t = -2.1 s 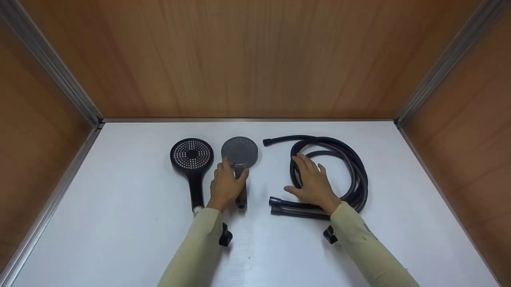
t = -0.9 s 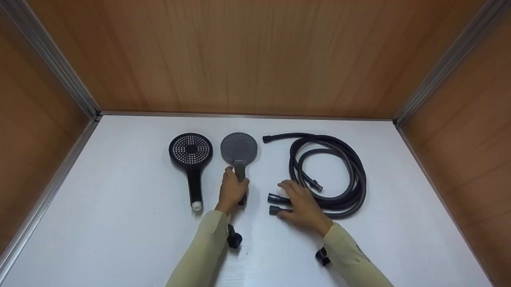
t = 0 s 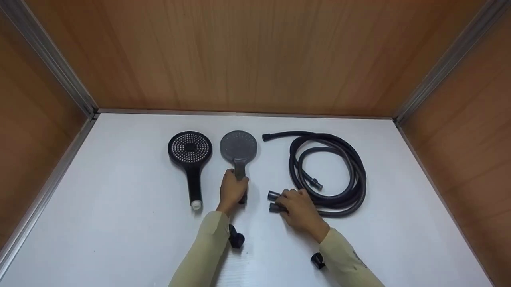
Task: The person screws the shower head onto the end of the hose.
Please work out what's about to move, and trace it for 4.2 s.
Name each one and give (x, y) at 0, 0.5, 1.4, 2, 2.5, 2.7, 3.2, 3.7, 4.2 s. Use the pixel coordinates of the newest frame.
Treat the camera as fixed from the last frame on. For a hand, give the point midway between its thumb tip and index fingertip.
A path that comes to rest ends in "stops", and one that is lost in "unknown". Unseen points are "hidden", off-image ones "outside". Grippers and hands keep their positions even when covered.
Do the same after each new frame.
gray shower head: (239, 157) (238, 158) (239, 158) (235, 159) (237, 155) (235, 152) (235, 150) (231, 155) (223, 158)
left hand: (236, 175) (241, 178) (234, 169) (231, 171) (232, 169) (233, 167) (240, 165) stops
right hand: (275, 208) (277, 211) (278, 196) (284, 179) (286, 174) (286, 174) (283, 175) (280, 177) (273, 175)

